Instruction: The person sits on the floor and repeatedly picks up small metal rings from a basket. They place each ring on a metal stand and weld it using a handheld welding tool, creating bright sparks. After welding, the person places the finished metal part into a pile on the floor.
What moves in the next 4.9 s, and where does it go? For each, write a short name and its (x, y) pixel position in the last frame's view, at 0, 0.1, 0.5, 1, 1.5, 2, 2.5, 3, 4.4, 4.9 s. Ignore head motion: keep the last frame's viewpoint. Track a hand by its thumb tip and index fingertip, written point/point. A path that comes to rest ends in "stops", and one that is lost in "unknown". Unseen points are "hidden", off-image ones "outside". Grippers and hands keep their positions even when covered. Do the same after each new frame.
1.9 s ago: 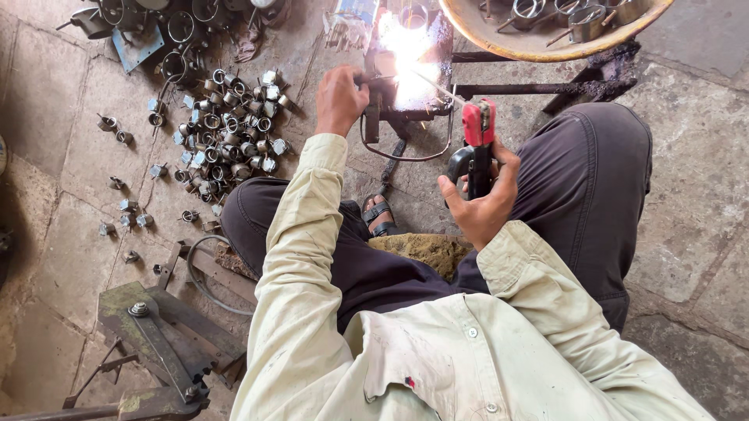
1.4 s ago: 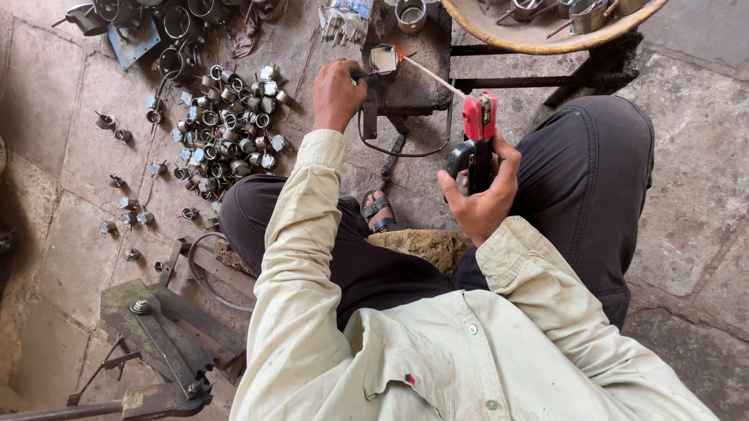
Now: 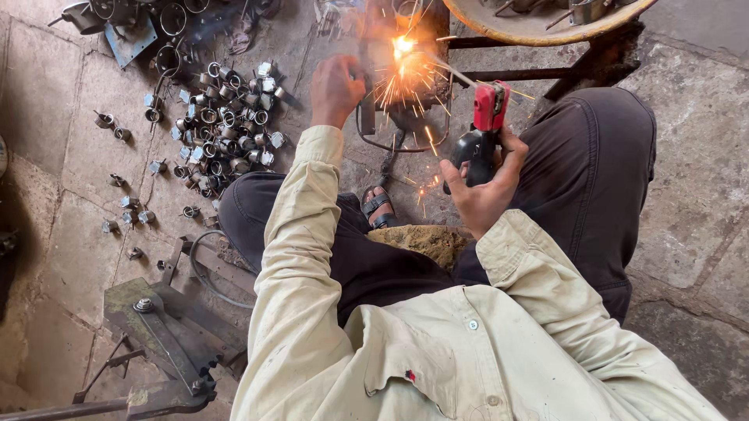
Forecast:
red and black welding electrode holder with rod: (485, 132) (487, 132) (481, 132) (480, 130) (482, 130) (496, 129) (496, 129) (511, 134) (685, 111) (676, 115)
left hand: (360, 74)/(358, 68) (361, 75)/(359, 71) (360, 76)/(358, 69) (361, 77)/(360, 73) (363, 71)/(362, 70) (360, 72)/(359, 65) (362, 77)/(361, 70) (345, 78)/(354, 74) (544, 28)/(571, 1) (527, 6)/outside
right hand: (445, 164)/(496, 127) (446, 162)/(497, 126) (442, 163)/(490, 127) (442, 161)/(490, 123) (443, 162)/(493, 124) (452, 158)/(506, 124) (451, 155)/(506, 130) (464, 162)/(522, 130) (635, 123)/(697, 112) (627, 128)/(692, 113)

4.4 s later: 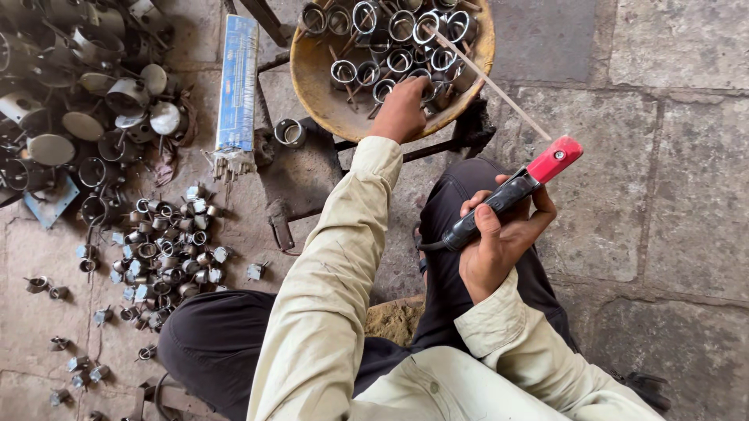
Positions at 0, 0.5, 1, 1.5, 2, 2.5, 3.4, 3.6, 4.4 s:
red and black welding electrode holder with rod: (521, 185) (514, 191) (424, 230) (388, 236) (380, 234) (379, 234) (367, 243) (371, 244) (364, 247)
small capped metal ring with pin: (421, 82) (384, 100) (282, 171) (290, 177) stops
left hand: (418, 106)/(431, 81) (385, 105)/(384, 98) (263, 177)/(264, 177) (275, 194)/(268, 185) (275, 190)/(272, 183) stops
right hand: (483, 205)/(534, 180) (477, 212)/(529, 183) (390, 261)/(435, 224) (361, 270)/(396, 231) (355, 268)/(387, 231) (357, 268)/(386, 229) (347, 277)/(373, 232) (349, 277)/(375, 233) (346, 277)/(368, 238)

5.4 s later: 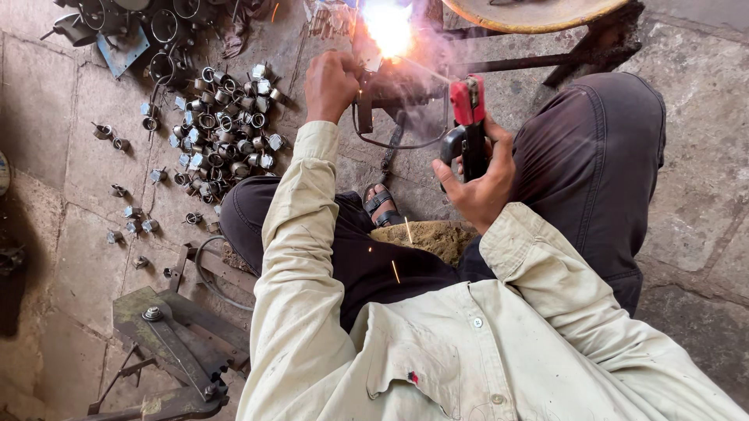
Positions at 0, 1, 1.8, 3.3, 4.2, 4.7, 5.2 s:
red and black welding electrode holder with rod: (472, 126) (481, 129) (471, 129) (485, 125) (479, 135) (530, 130) (672, 127)
small capped metal ring with pin: (372, 54) (374, 57) (376, 57) (378, 57) (348, 73) (318, 90) (276, 113)
left hand: (349, 76)/(356, 75) (349, 73)/(354, 62) (351, 75)/(354, 68) (355, 73)/(359, 68) (335, 73)/(337, 65) (201, 100)/(153, 80) (523, 40)/(542, 7)
right hand: (435, 162)/(481, 116) (443, 160)/(492, 119) (435, 165)/(482, 121) (443, 155)/(500, 117) (441, 163)/(496, 122) (478, 154)/(553, 117) (602, 129)/(697, 126)

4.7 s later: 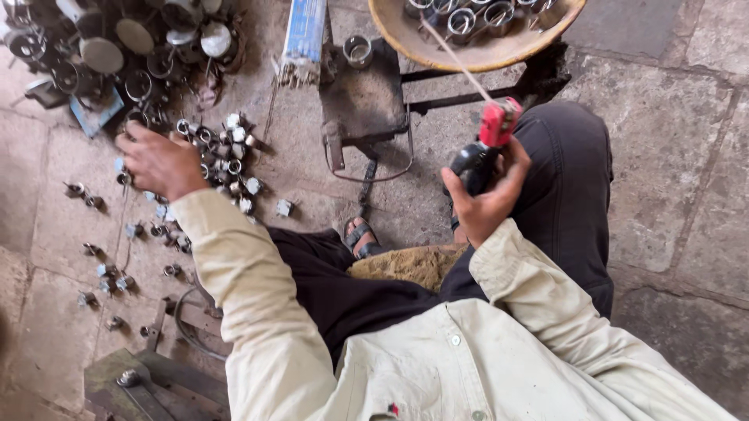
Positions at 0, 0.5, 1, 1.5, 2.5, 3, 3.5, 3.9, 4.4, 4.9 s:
red and black welding electrode holder with rod: (488, 147) (607, 135) (604, 121) (561, 136) (451, 159) (448, 146) (441, 147) (439, 149) (442, 146) (434, 149)
small capped metal ring with pin: (290, 126) (251, 150) hidden hidden hidden hidden hidden hidden hidden hidden
small capped metal ring with pin: hidden hidden outside (369, 92) (354, 90) stops
left hand: (180, 144)/(133, 129) (474, 70)/(486, 41) (540, 21)/outside (355, 98)/(348, 96) (332, 109)/(336, 96) (328, 104)/(331, 97) (329, 113)/(332, 103) (330, 110)/(334, 100) (326, 108)/(334, 99) (332, 106)/(336, 100)
right hand: (445, 173)/(507, 134) (549, 142)/(628, 133) (545, 134)/(623, 116) (508, 155)/(581, 132) (417, 190)/(456, 152) (417, 178)/(456, 129) (414, 180)/(450, 130) (413, 180)/(448, 129) stops

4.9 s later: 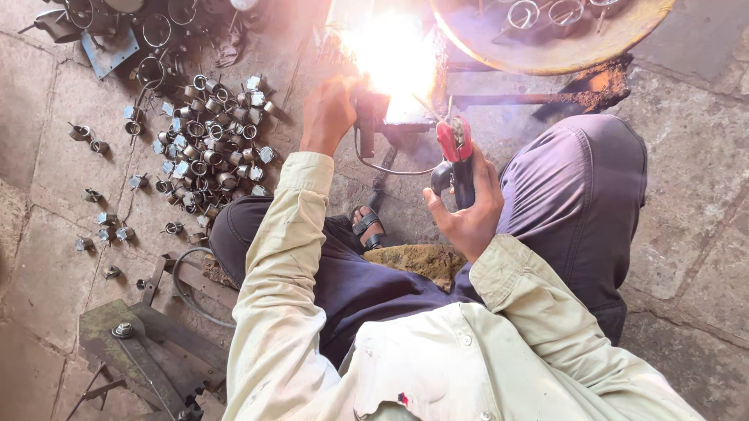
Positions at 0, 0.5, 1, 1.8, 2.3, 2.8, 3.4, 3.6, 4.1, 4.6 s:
red and black welding electrode holder with rod: (459, 161) (465, 156) (469, 154) (471, 154) (472, 154) (472, 153) (468, 157) stops

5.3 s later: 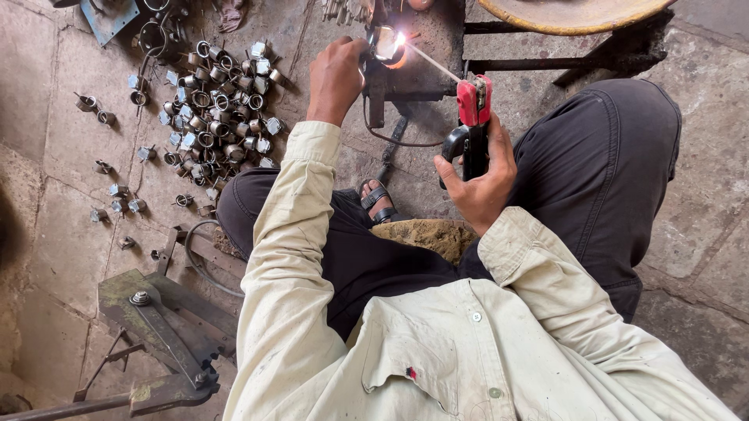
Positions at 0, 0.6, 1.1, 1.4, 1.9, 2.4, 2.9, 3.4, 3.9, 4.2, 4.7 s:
red and black welding electrode holder with rod: (474, 127) (477, 127) (476, 127) (475, 128) (513, 113) (508, 128) (561, 129) outside outside outside outside
small capped metal ring with pin: hidden hidden hidden hidden hidden hidden hidden hidden outside outside (462, 38)
left hand: (358, 57)/(366, 48) (355, 60)/(366, 48) (360, 58)/(369, 48) (360, 57)/(369, 52) (360, 62)/(364, 49) (350, 63)/(360, 48) (251, 77)/(231, 65) (518, 14)/outside outside outside (437, 61)/(474, 24)
right hand: (436, 158)/(483, 105) (439, 157)/(488, 107) (438, 157)/(484, 106) (438, 159)/(486, 110) (467, 144)/(520, 98) (486, 152)/(498, 121) (512, 146)/(570, 114) (748, 133)/outside outside outside outside

